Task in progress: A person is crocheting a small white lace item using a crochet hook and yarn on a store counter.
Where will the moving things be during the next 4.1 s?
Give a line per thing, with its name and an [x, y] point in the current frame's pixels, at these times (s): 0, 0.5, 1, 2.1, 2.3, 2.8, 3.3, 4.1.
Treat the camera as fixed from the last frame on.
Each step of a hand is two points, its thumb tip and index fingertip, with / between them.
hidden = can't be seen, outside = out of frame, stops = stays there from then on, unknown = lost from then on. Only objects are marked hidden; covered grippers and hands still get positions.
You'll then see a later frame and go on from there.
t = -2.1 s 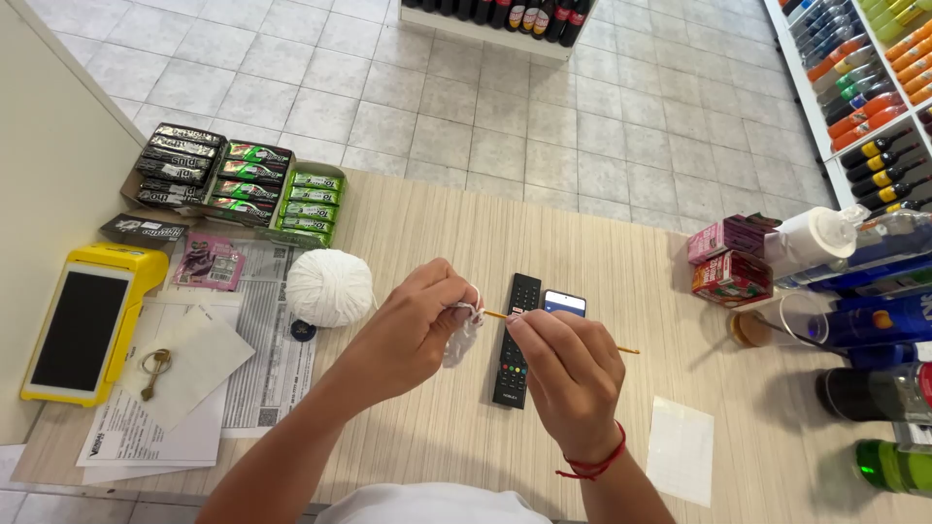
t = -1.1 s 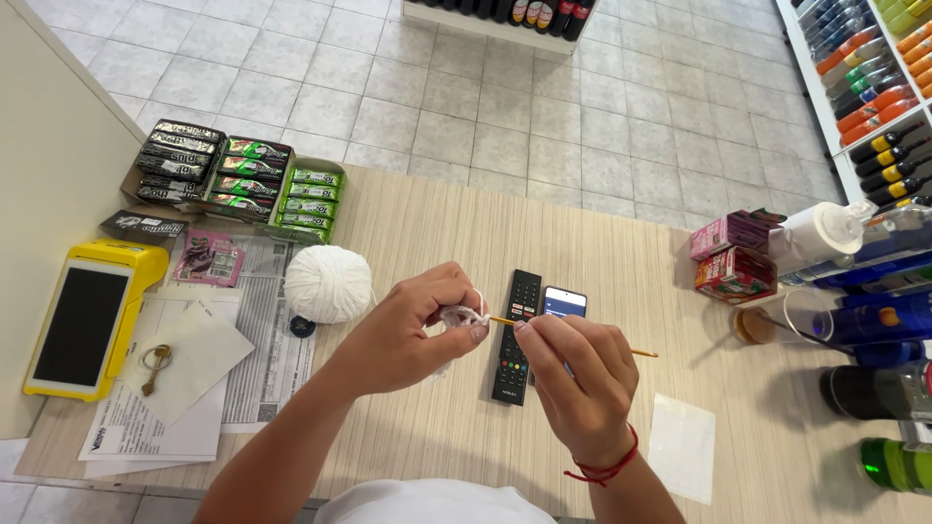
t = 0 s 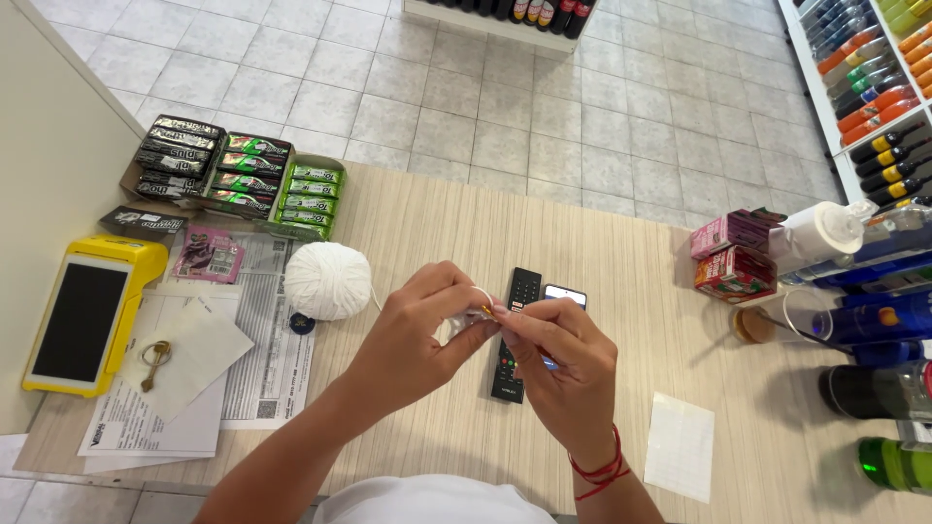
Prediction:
gold crochet hook: [491, 310] [500, 299] [494, 301] [550, 315] [502, 318] [501, 290] [501, 293] [556, 316]
small white crocheted lace piece: [463, 323] [488, 306] [480, 328] [447, 358] [456, 360] [468, 346] [481, 333] [454, 361]
left hand: [497, 323]/[498, 315] [496, 304]/[494, 270] [488, 310]/[488, 305] [472, 307]/[467, 335] [483, 313]/[485, 336] [479, 284]/[503, 260] [490, 301]/[497, 302] [477, 302]/[472, 336]
right hand: [510, 328]/[499, 317] [510, 320]/[503, 301] [511, 308]/[510, 304] [529, 312]/[515, 313] [516, 323]/[505, 305] [516, 309]/[506, 296] [513, 302]/[515, 295] [533, 311]/[516, 313]

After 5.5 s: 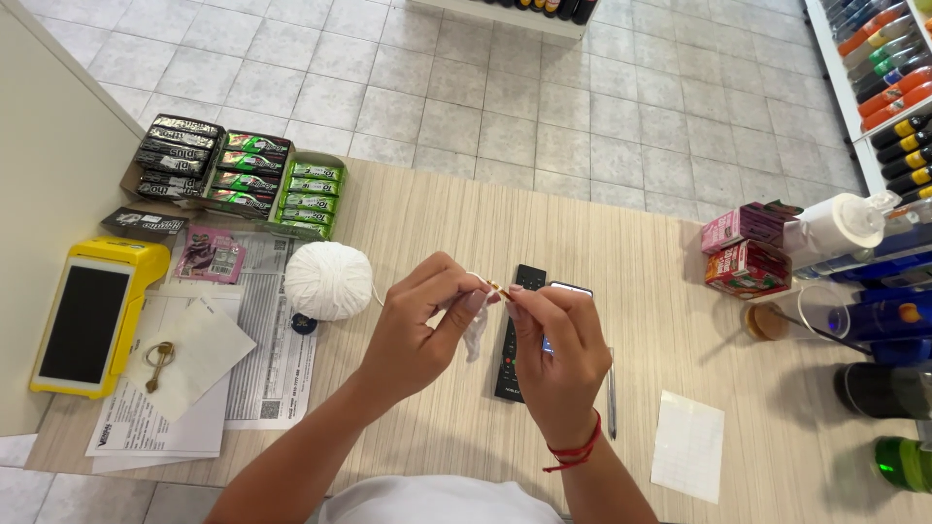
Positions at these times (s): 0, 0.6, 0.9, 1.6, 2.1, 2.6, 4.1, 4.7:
gold crochet hook: [501, 293] [552, 314] [502, 314] [501, 288] [504, 292] [561, 316] [505, 294] [508, 290]
small white crocheted lace piece: [475, 329] [460, 352] [455, 366] [466, 352] [473, 342] [460, 358] hidden [481, 338]
left hand: [481, 294]/[495, 300] [472, 293]/[480, 318] [477, 307]/[474, 339] [468, 283]/[496, 261] [483, 308]/[499, 302] [471, 304]/[486, 316] [468, 286]/[493, 278] [487, 310]/[503, 304]
right hand: [516, 299]/[517, 293] [538, 302]/[515, 302] [519, 318]/[507, 309] [515, 304]/[505, 290] [520, 302]/[516, 293] [544, 304]/[520, 304] [525, 308]/[512, 297] [525, 296]/[526, 287]

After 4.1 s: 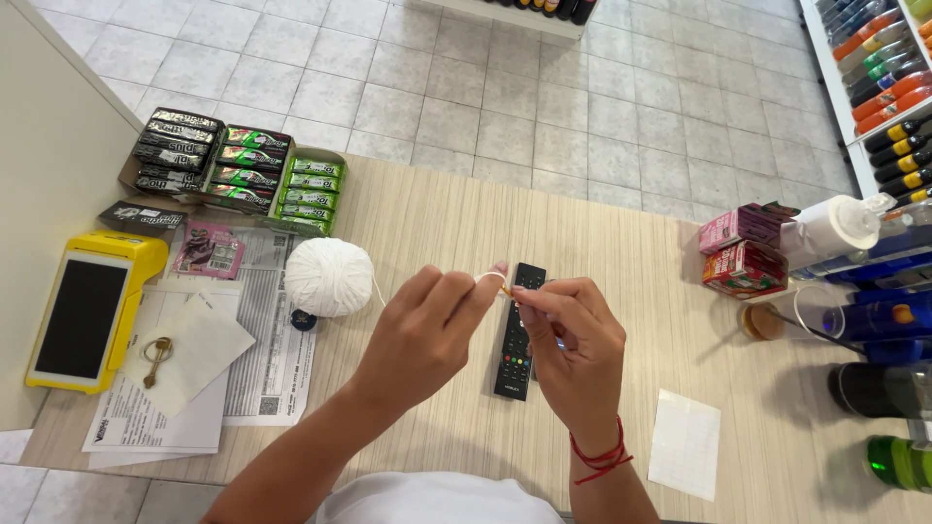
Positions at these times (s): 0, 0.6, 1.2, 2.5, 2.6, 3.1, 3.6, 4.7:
gold crochet hook: [508, 291] [511, 287] [564, 313] [497, 294] [496, 293] [504, 288] [498, 294] [544, 326]
small white crocheted lace piece: hidden [485, 335] [468, 358] [479, 322] [480, 320] [498, 332] [486, 336] [468, 339]
left hand: [472, 282]/[497, 275] [491, 306]/[507, 301] [479, 306]/[492, 317] [497, 316]/[495, 301] [497, 319]/[498, 296] [490, 326]/[494, 304] [483, 315]/[486, 306] [461, 309]/[480, 303]
right hand: [528, 305]/[515, 294] [528, 293]/[530, 284] [544, 302]/[528, 303] [512, 304]/[505, 291] [511, 308]/[506, 295] [518, 301]/[512, 292] [516, 304]/[509, 296] [514, 320]/[491, 314]

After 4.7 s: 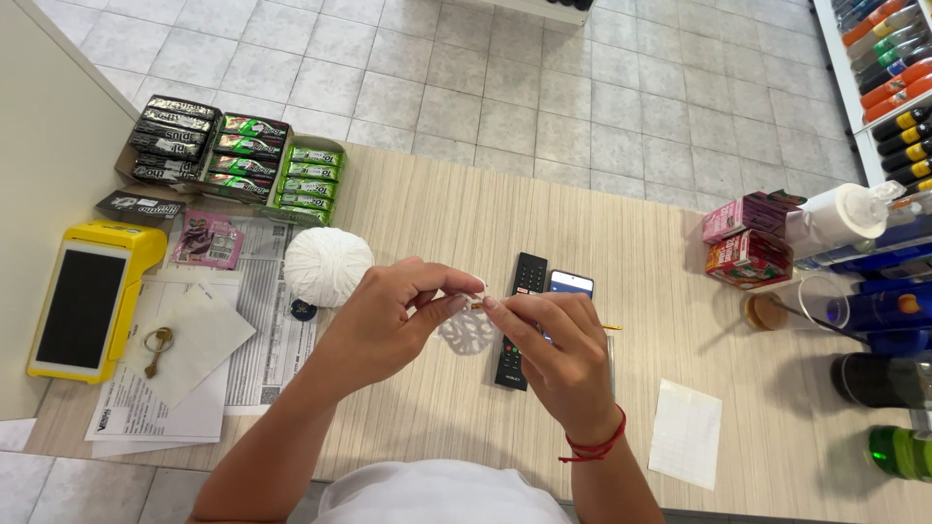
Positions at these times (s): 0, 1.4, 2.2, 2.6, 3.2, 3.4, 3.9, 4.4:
gold crochet hook: [545, 316] [484, 276] [486, 276] [486, 277] [478, 289] [484, 288] [539, 308] [472, 291]
small white crocheted lace piece: [467, 329] [467, 297] [479, 293] [479, 294] [475, 328] [480, 325] [463, 305] [459, 324]
left hand: [461, 299]/[480, 292] [465, 285]/[468, 279] [478, 296]/[474, 284] [481, 290]/[472, 279] [474, 297]/[478, 285] [475, 303]/[485, 284] [462, 277]/[469, 283] [459, 289]/[473, 294]
right hand: [515, 309]/[491, 304] [496, 290]/[494, 285] [500, 288]/[496, 284] [497, 285]/[493, 281] [499, 298]/[490, 295] [501, 294]/[492, 291] [519, 294]/[484, 287] [500, 292]/[474, 289]

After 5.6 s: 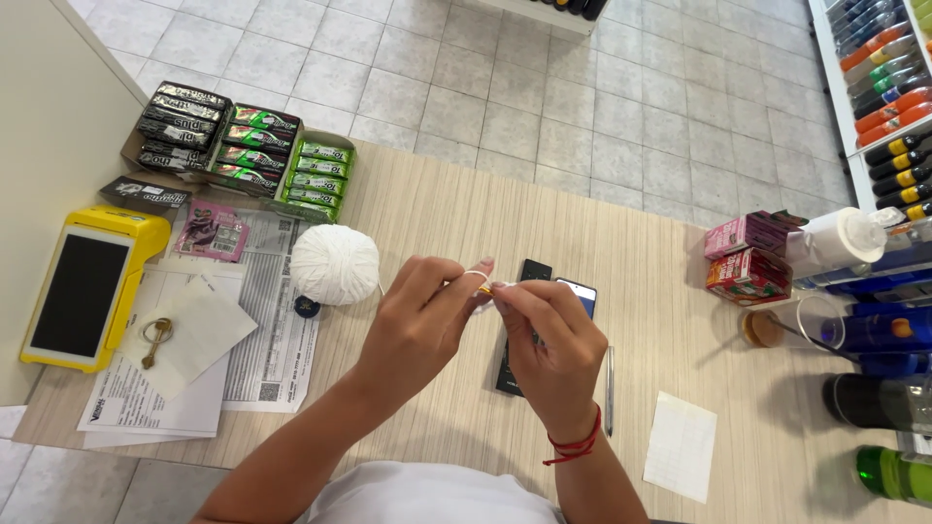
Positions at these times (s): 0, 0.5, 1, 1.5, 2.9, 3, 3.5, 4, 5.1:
gold crochet hook: [488, 290] [492, 289] [492, 290] [498, 292] [498, 315] [499, 310] [499, 291] [500, 276] [567, 306]
small white crocheted lace piece: [481, 297] [492, 288] [467, 297] [470, 306] [465, 337] [469, 332] [484, 297] [485, 285] [458, 331]
left hand: [486, 285]/[490, 268] [487, 295]/[488, 264] [485, 288]/[485, 290] [485, 294]/[486, 290] [483, 318]/[479, 331] [487, 313]/[487, 323] [496, 286]/[498, 283] [477, 275]/[489, 269] [480, 302]/[478, 324]
right hand: [503, 294]/[499, 289] [505, 299]/[499, 291] [499, 299]/[505, 295] [508, 299]/[516, 301] [512, 303]/[508, 317] [506, 311]/[497, 298] [512, 296]/[504, 289] [507, 283]/[503, 277] [522, 289]/[513, 299]

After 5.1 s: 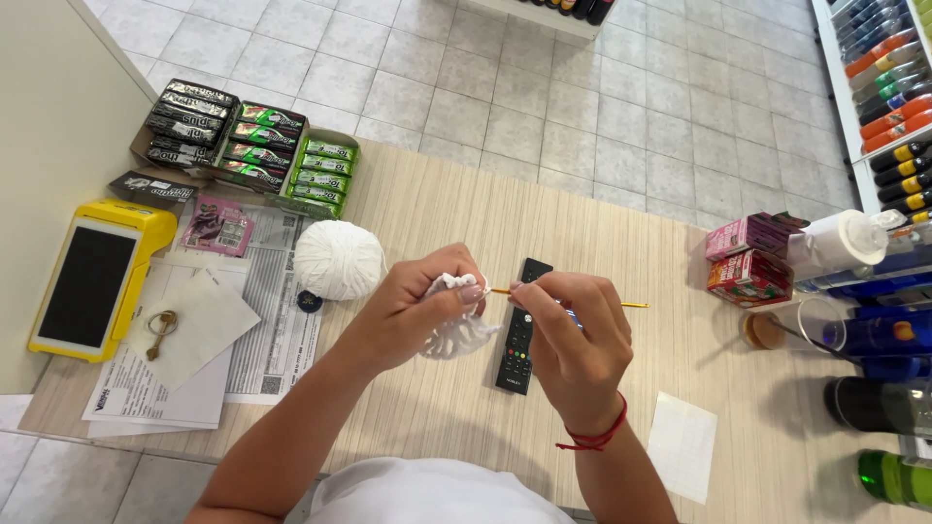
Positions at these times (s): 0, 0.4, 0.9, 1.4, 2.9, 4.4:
gold crochet hook: [565, 297] [505, 300] [507, 276] [514, 278] [517, 279] [509, 297]
small white crocheted lace piece: [457, 320] [467, 335] [487, 266] [486, 310] [493, 270] [467, 312]
left hand: [480, 292]/[478, 315] [492, 313]/[488, 335] [491, 262]/[493, 269] [496, 292]/[507, 288] [488, 275]/[505, 263] [506, 308]/[509, 305]
right hand: [522, 281]/[512, 289] [514, 301]/[503, 290] [520, 283]/[513, 277] [527, 286]/[530, 283] [531, 292]/[526, 285] [524, 304]/[513, 292]

